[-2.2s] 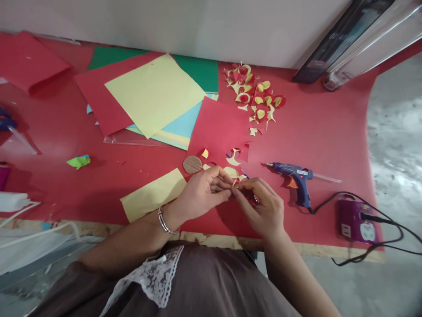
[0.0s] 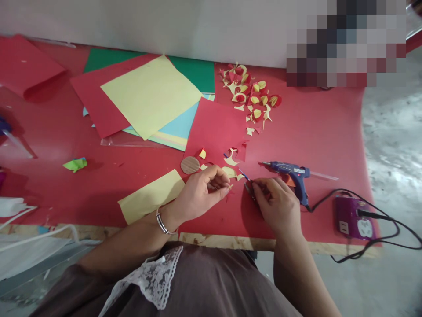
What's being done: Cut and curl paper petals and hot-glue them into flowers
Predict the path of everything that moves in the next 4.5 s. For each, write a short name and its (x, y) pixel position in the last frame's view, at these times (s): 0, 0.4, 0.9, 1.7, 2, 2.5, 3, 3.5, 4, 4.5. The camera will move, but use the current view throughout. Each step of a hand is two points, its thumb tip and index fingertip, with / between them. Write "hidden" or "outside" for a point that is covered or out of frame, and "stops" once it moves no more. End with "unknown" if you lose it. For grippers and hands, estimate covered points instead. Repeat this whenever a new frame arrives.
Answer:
thin blue stick: (248, 178) (248, 179) (248, 181) (254, 194) (265, 195) (254, 202) (248, 186) (243, 191) (244, 195) (243, 199)
narrow yellow paper strip: (230, 187) (230, 186) (230, 187) (228, 184) hidden hidden hidden (228, 188) (224, 193) (222, 199)
left hand: (231, 189)/(226, 187) (231, 189)/(226, 187) (232, 190)/(226, 188) (231, 187)/(226, 178) (234, 189)/(229, 182) (232, 184)/(225, 180) (229, 183)/(224, 175) (232, 190)/(229, 184) (231, 177)/(224, 190) (237, 188)/(226, 196)
right hand: (255, 184)/(254, 186) (251, 186)/(255, 188) (248, 194)/(252, 194) (265, 206)/(268, 210) (287, 225)/(288, 227) (255, 206)/(252, 209) (257, 200)/(252, 203) (254, 203)/(247, 206) stops

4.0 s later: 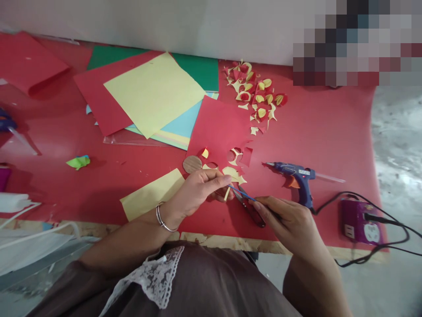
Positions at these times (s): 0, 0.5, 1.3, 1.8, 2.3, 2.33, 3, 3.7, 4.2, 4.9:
thin blue stick: (247, 196) (246, 200) (246, 202) (246, 204) (246, 204) (246, 204) (245, 206) (245, 206) (248, 204) (252, 206)
narrow yellow paper strip: (227, 194) (225, 200) (224, 203) (226, 205) (227, 204) (227, 204) (225, 205) (226, 204) hidden hidden
left hand: (235, 178)/(227, 191) (241, 189)/(228, 197) (237, 200)/(230, 196) (238, 203)/(231, 200) (237, 200)/(231, 202) (237, 201)/(232, 201) (234, 205)/(236, 195) (231, 200)/(238, 187) (231, 199)/(231, 186) (230, 201)/(233, 187)
right hand: (256, 205)/(250, 207) (256, 206)/(249, 209) (256, 207)/(252, 213) (257, 210)/(254, 215) (255, 209)/(253, 214) (256, 209)/(253, 214) (254, 210)/(252, 215) (255, 211)/(250, 214) (258, 209)/(253, 211) (261, 212)/(260, 213)

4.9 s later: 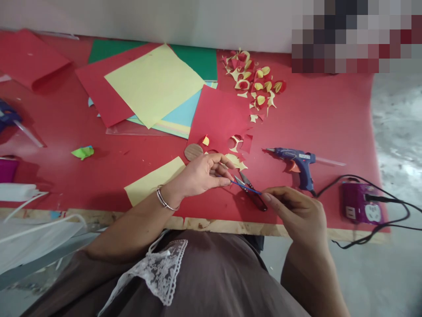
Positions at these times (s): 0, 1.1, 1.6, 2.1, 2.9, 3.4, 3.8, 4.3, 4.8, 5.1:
thin blue stick: (253, 190) (254, 180) (262, 171) (255, 173) stops
narrow yellow paper strip: hidden (224, 159) (224, 157) (227, 160) (230, 162) (231, 163) (232, 162) (237, 160) hidden hidden
left hand: (231, 185)/(233, 172) (227, 163)/(222, 155) (226, 157)/(222, 158) (230, 158)/(225, 164) (238, 162)/(228, 167) (235, 163)/(227, 166) (233, 160)/(224, 162) (225, 167)/(224, 160) (202, 143)/(204, 139) (203, 140)/(203, 140)
right hand: (261, 195)/(261, 197) (270, 191)/(270, 195) (271, 181)/(270, 186) (264, 174)/(263, 175) (236, 164)/(232, 167) (236, 164)/(235, 170) (235, 163)/(235, 168) (241, 162)/(239, 166) stops

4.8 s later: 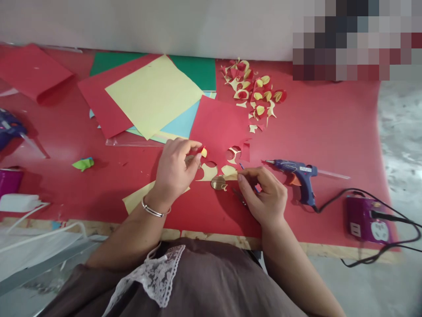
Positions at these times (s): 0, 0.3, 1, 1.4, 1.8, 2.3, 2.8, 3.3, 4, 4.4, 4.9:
red and yellow paper petal: (202, 151) (202, 152) (225, 172) (227, 172) (228, 175) (232, 182) (231, 188) (229, 190) (222, 188) (217, 193) (217, 192)
left hand: (199, 156)/(202, 151) (201, 151)/(201, 151) (228, 170)/(220, 171) (231, 175)/(217, 169) (234, 181)/(218, 170) (232, 185)/(223, 174) (229, 188)/(225, 181) (223, 188)/(227, 187) (222, 183)/(219, 182) (220, 189)/(217, 181) (221, 181)/(217, 179)
right hand: (241, 176)/(239, 180) (239, 177)/(238, 181) (231, 176)/(234, 178) (233, 177)/(235, 179) (235, 179)/(235, 181) (240, 182)/(237, 183) (238, 186)/(236, 187) (235, 189)/(231, 190) (230, 186)/(226, 188) (225, 191)/(221, 193) (226, 191)/(222, 189)

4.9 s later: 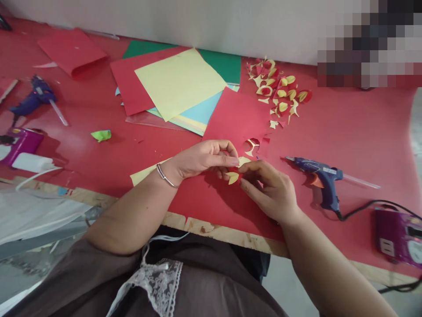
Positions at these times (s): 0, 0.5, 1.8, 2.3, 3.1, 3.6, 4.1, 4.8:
red and yellow paper petal: (233, 177) (243, 164) (243, 162) (245, 163) (244, 166) (243, 164) (242, 165) (240, 168)
left hand: (240, 164)/(236, 162) (240, 169)/(239, 164) (233, 166)/(236, 168) (237, 167)/(239, 169) (235, 169)/(238, 171) (239, 167)/(238, 168) (238, 167)/(238, 169) (232, 168)/(236, 172)
right hand: (242, 178)/(239, 175) (248, 170)/(248, 167) (246, 171)/(245, 169) (246, 170)/(246, 170) (245, 171)/(242, 173) (246, 169)/(241, 168) (244, 169)/(242, 170) (243, 171)/(240, 174)

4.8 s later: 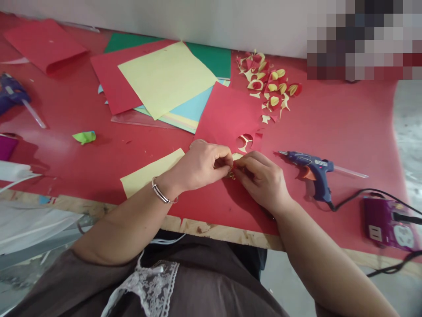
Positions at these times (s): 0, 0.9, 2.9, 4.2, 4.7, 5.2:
red and yellow paper petal: (233, 165) (235, 165) (237, 155) stops
left hand: (226, 166)/(230, 170) (228, 165)/(230, 170) (229, 162)/(226, 163) (235, 164)/(227, 163) stops
right hand: (237, 167)/(235, 171) (240, 168)/(236, 172) (300, 179)/(324, 178) unknown

